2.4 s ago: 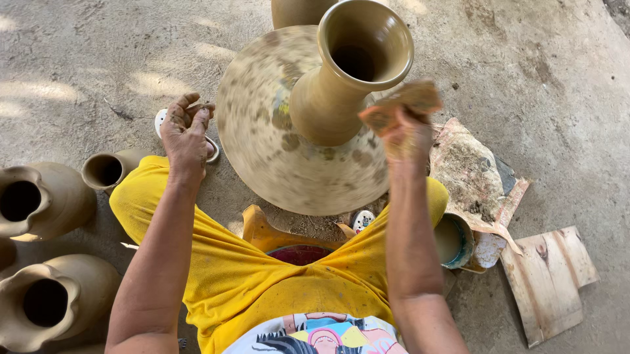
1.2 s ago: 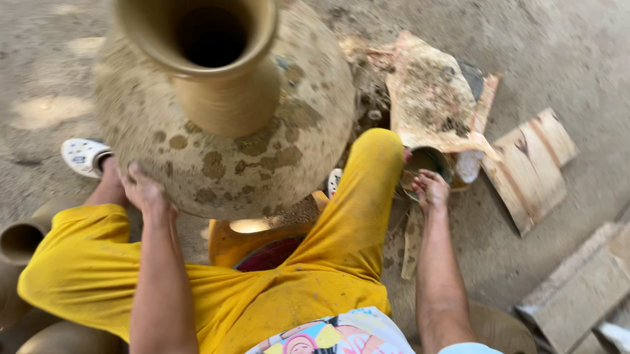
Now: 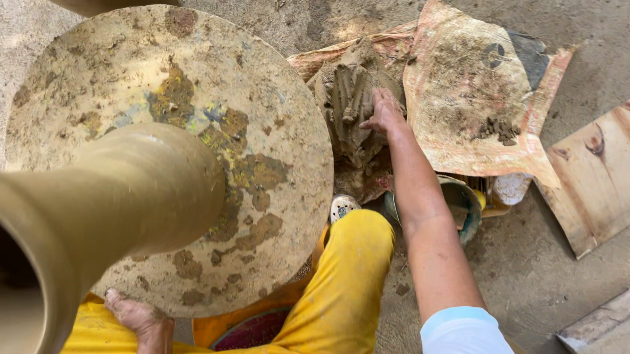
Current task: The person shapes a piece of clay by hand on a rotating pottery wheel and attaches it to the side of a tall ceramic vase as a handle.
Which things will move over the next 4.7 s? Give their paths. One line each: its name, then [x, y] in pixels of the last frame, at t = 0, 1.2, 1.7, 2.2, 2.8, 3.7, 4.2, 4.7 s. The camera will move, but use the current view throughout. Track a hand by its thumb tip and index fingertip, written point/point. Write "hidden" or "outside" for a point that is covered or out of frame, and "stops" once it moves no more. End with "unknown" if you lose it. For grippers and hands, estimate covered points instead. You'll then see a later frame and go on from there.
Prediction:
lump of clay: hidden [454, 196] [319, 290] [281, 324] outside outside outside hidden
thin wooden stick: hidden hidden hidden hidden [380, 174] [483, 342] outside outside
round pottery wheel: [172, 159] outside outside outside outside outside outside [194, 258]
tall clay vase with flared rim: [103, 216] [103, 216] [103, 216] [103, 216] [103, 216] [103, 216] [103, 216] [265, 75]
left hand: [101, 292]/[107, 269] [159, 258]/[152, 248] [307, 255]/[330, 230] [272, 307]/[287, 261] outside outside/[260, 307] outside/[270, 352] [226, 338]/[171, 270]
right hand: [359, 129]/[377, 88] [485, 197]/[464, 200] [317, 308]/[318, 295] [282, 344]/[281, 333] [428, 192]/[421, 189] [511, 335]/[545, 348] outside outside

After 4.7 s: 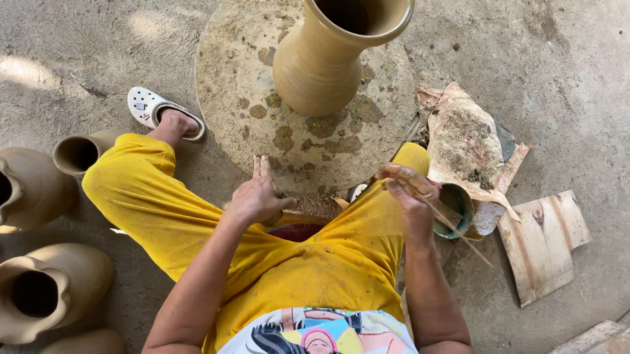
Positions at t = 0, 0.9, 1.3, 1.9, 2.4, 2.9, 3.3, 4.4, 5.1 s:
thin wooden stick: [445, 220] [363, 187] [341, 165] [341, 156] [345, 153] [334, 153] [342, 157] [343, 155] [351, 149]
round pottery wheel: [306, 96] [280, 90] [283, 87] [278, 92] stops
tall clay vase with flared rim: [328, 51] [300, 37] [300, 38] [293, 49] stops
left hand: [295, 204]/[260, 158] [304, 216]/[271, 163] [278, 198]/[236, 146] [296, 221]/[268, 167] stops
right hand: [390, 177]/[387, 172] [331, 160]/[331, 146] [318, 130]/[318, 123] [315, 125]/[318, 117] [324, 124]/[327, 118] [314, 122]/[317, 120] [320, 125]/[321, 120] [319, 122]/[320, 119] [329, 114]/[329, 113]

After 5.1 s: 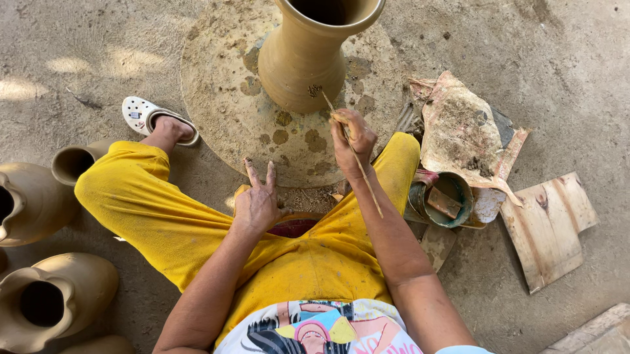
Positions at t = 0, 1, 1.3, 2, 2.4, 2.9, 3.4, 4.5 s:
lump of clay: hidden [160, 183] [269, 156] [297, 177] [331, 189] [334, 213] [324, 185] [267, 114]
left hand: [290, 213]/[267, 159] [164, 169]/[144, 135] [274, 159]/[274, 122] [323, 201]/[277, 150] [352, 212]/[316, 136] [352, 241]/[348, 166] [353, 212]/[331, 140] [291, 95]/[257, 50]
right hand: [336, 117]/[337, 116] [400, 191]/[403, 191] [487, 190]/[497, 182] [314, 202]/[315, 189] [335, 202]/[331, 172] [335, 213]/[322, 204] [334, 191]/[328, 172] [310, 145]/[295, 119]

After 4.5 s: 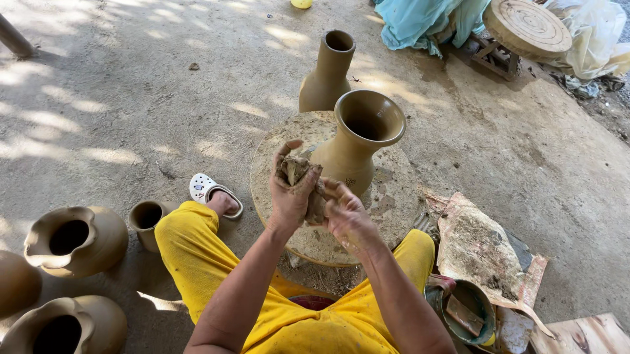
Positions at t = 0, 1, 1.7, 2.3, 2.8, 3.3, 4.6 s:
lump of clay: [300, 180] [318, 183] [323, 190] [328, 195] [329, 199] [328, 201] [332, 207]
left hand: [320, 168]/[299, 138] [337, 197]/[325, 172] [337, 230]/[342, 186] [330, 230]/[333, 197] [345, 237]/[329, 163] [354, 229]/[329, 170] [345, 213]/[324, 170]
right hand: [329, 205]/[320, 186] [325, 183]/[330, 150] [305, 185]/[307, 169] [323, 178]/[320, 169] [309, 175]/[305, 163] [304, 168]/[303, 157] [304, 176]/[300, 166]

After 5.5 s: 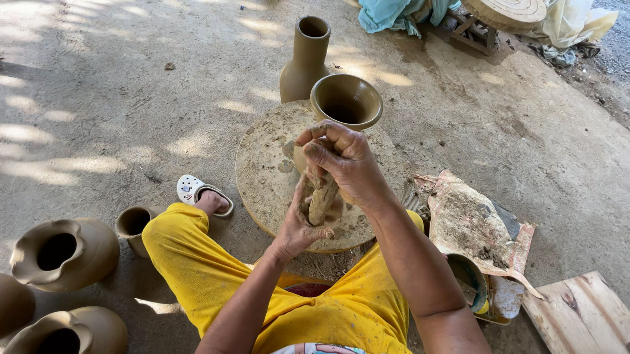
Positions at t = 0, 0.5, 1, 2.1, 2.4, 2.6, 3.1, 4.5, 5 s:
lump of clay: [321, 197] [329, 186] [335, 192] [339, 227] [337, 228] [340, 223] [349, 204] [341, 190] [321, 181]
left hand: [332, 233]/[306, 172] [331, 204]/[337, 192] [340, 217]/[337, 202] [315, 201]/[313, 181] [322, 199]/[324, 189] [313, 192]/[309, 177] [331, 188]/[319, 165] [335, 212]/[325, 183] [323, 192]/[317, 174]
right hand: [307, 148]/[300, 144] [353, 159]/[320, 135] [341, 183]/[333, 160] [361, 244]/[352, 230] [337, 243]/[335, 236] [342, 231]/[343, 213] [354, 194]/[344, 197] [361, 163]/[337, 175] [347, 178]/[358, 172]

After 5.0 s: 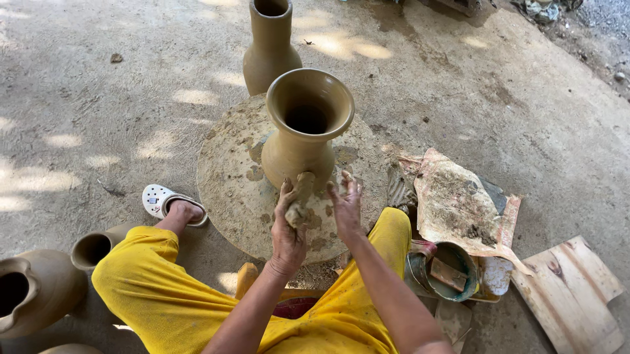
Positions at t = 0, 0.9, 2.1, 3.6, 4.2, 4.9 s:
right hand: [330, 185]/[343, 173] [313, 175]/[356, 152] [314, 187]/[314, 179] [306, 191]/[312, 185] [398, 160]/[403, 151] [313, 174]/[355, 141]

